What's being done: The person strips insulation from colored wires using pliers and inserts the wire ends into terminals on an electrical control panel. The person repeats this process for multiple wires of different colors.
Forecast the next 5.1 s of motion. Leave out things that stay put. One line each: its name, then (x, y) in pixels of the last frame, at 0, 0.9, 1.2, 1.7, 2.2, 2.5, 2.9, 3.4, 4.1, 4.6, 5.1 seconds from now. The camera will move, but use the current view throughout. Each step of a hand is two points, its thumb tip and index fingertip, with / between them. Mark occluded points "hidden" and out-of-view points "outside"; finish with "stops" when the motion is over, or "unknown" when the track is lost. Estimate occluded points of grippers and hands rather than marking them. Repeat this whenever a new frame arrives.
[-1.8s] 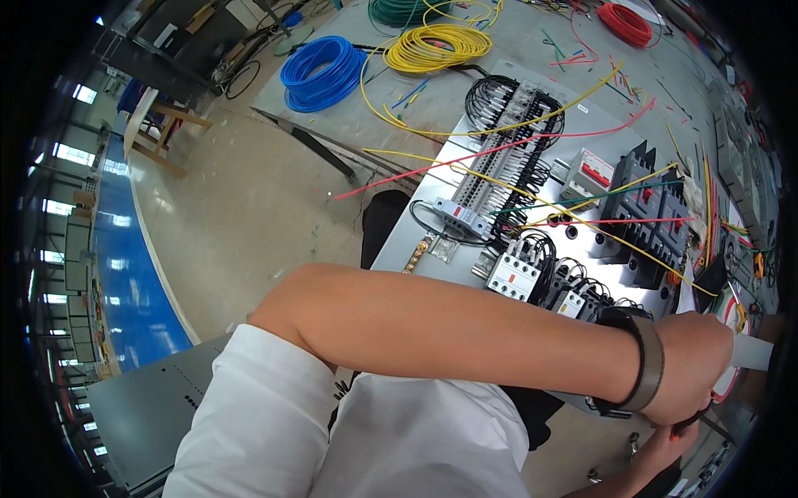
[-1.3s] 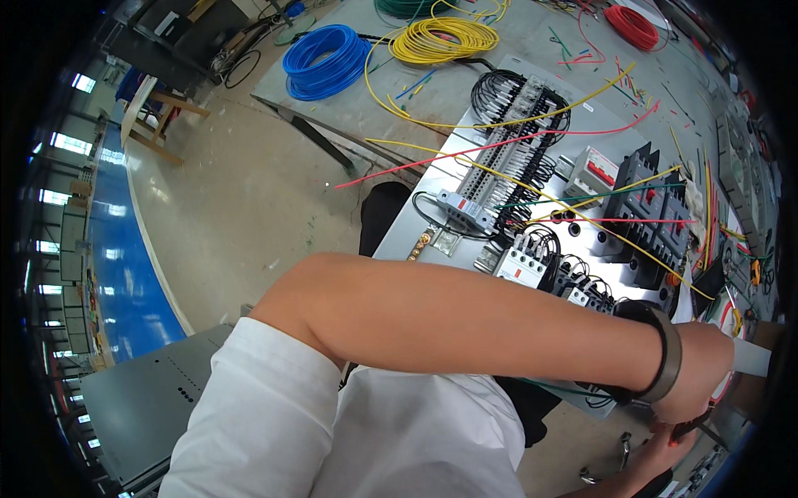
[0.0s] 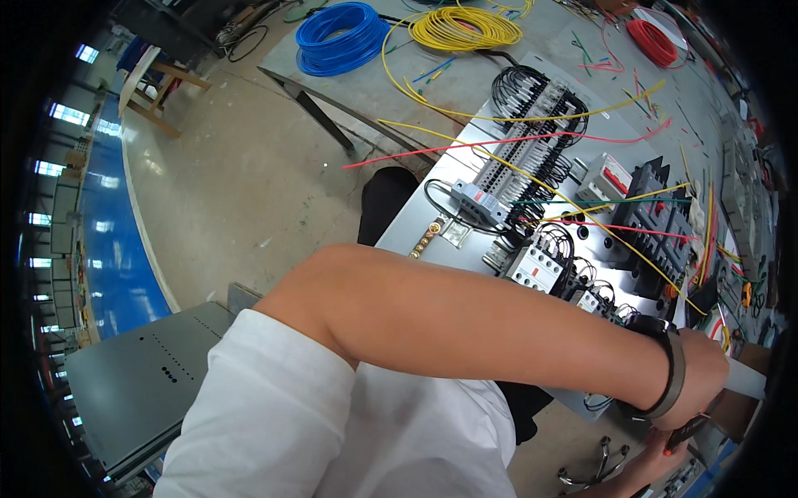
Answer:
green wire: hidden (578, 372) (566, 388) (616, 391) (577, 351) (575, 346) (571, 322) (576, 338) (604, 310) (598, 315) (578, 302)
orange-handled wire stripping pliers: (682, 435) (697, 418) (703, 413) (686, 413) (662, 410) (662, 413) (677, 395) (696, 352) stops
left hand: (669, 407)/(673, 398) (625, 388)/(611, 394) (613, 387)/(600, 398) (609, 399)/(588, 400) (556, 346)/(551, 347) (557, 341)/(553, 340) (552, 326)/(553, 320) (549, 330)/(561, 321) (593, 318)/(605, 299) (573, 307)/(581, 295) (565, 309)/(575, 294)
right hand: (673, 419)/(670, 421) (686, 407)/(679, 413) (692, 403)/(685, 410) (678, 396)/(673, 404) (656, 394)/(656, 399) (656, 397)/(660, 398) (669, 393)/(681, 398) (689, 346)/(706, 353) (636, 347)/(648, 335) (612, 341)/(626, 326) (607, 333)/(619, 324)

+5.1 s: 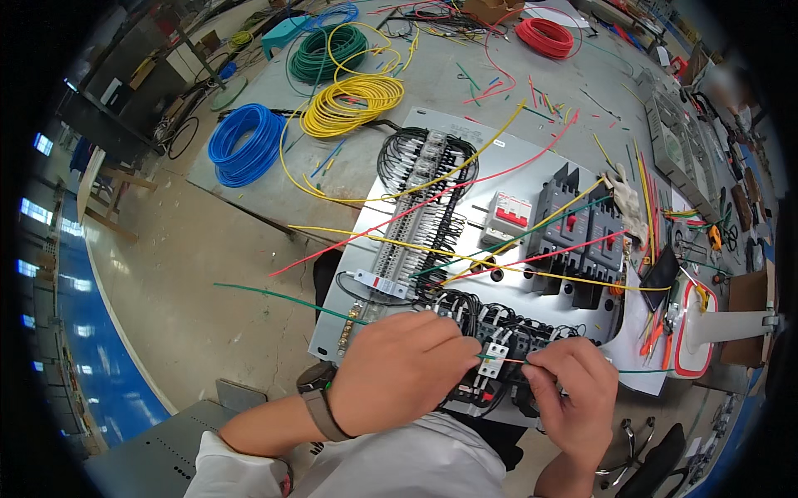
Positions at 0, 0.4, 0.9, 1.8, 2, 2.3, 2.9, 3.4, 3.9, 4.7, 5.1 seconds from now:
green wire: (483, 356) (381, 322) (481, 374) (427, 324) (442, 299) (455, 285) (460, 299) (446, 279) (455, 275) (397, 294) (399, 310)
red wire: (436, 195) (436, 195) (436, 195) (436, 195) (436, 195) (436, 195) (436, 195) (436, 195) (452, 207) (465, 260) (455, 278)
left hand: (468, 367)/(473, 353) (467, 369)/(472, 351) (456, 382)/(468, 370) (361, 346)/(361, 338) (362, 334)/(362, 326) (385, 319)/(387, 309) (412, 304)/(419, 294) (301, 244)/(303, 239) (275, 240)/(292, 254) (287, 322)/(303, 341) (276, 356)/(296, 364)
right hand: (528, 371)/(536, 362) (547, 370)/(548, 366) (543, 385)/(545, 380) (591, 317)/(598, 303) (579, 330)/(584, 319) (577, 339)/(580, 328) (586, 310)/(581, 289) (576, 315)/(567, 299) (593, 314)/(589, 301) (597, 249)/(587, 241) (545, 264)/(515, 240)

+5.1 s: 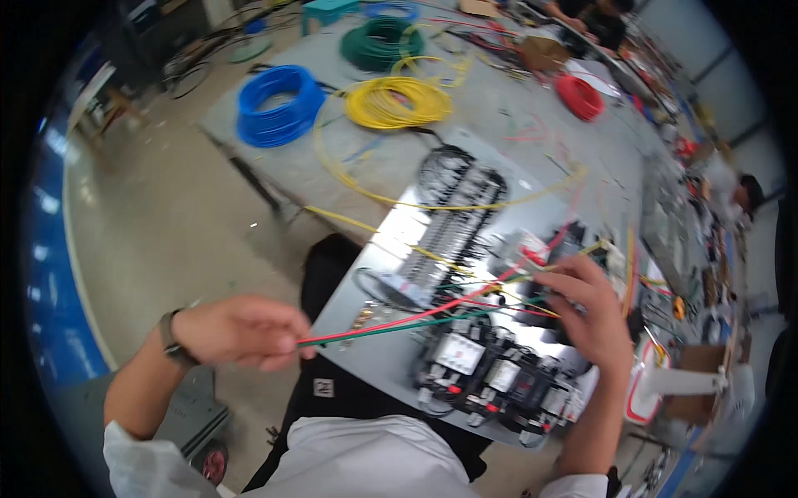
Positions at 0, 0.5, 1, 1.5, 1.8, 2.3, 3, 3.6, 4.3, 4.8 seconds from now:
green wire: (443, 320) (471, 321) (486, 317) (507, 358) (545, 362) (526, 349) (573, 325) stops
red wire: (468, 298) (474, 305) (470, 301) (510, 340) (504, 350) (492, 330) (572, 254) (581, 289) (627, 291) (656, 305)
orange-handled wire stripping pliers: (633, 369) (633, 369) (633, 369) (633, 369) (633, 369) (633, 369) (633, 369) (612, 378) (653, 404) (549, 380)
left hand: (295, 345)/(312, 356) (251, 362)/(275, 365) (224, 347)/(237, 350) (397, 359)/(412, 345) (489, 367)/(488, 367) (456, 340)/(447, 346) (391, 350)/(371, 354) (432, 370)/(430, 373) (491, 374)/(489, 374) (541, 381)/(546, 378)
right hand: (559, 304)/(544, 278) (530, 298)/(520, 273) (554, 301)/(548, 282) (540, 350)/(540, 335) (548, 365)/(539, 346) (550, 341)/(541, 317) (558, 309)/(561, 290) (618, 389)/(624, 383) (653, 403)/(653, 390) (544, 388)/(574, 364)

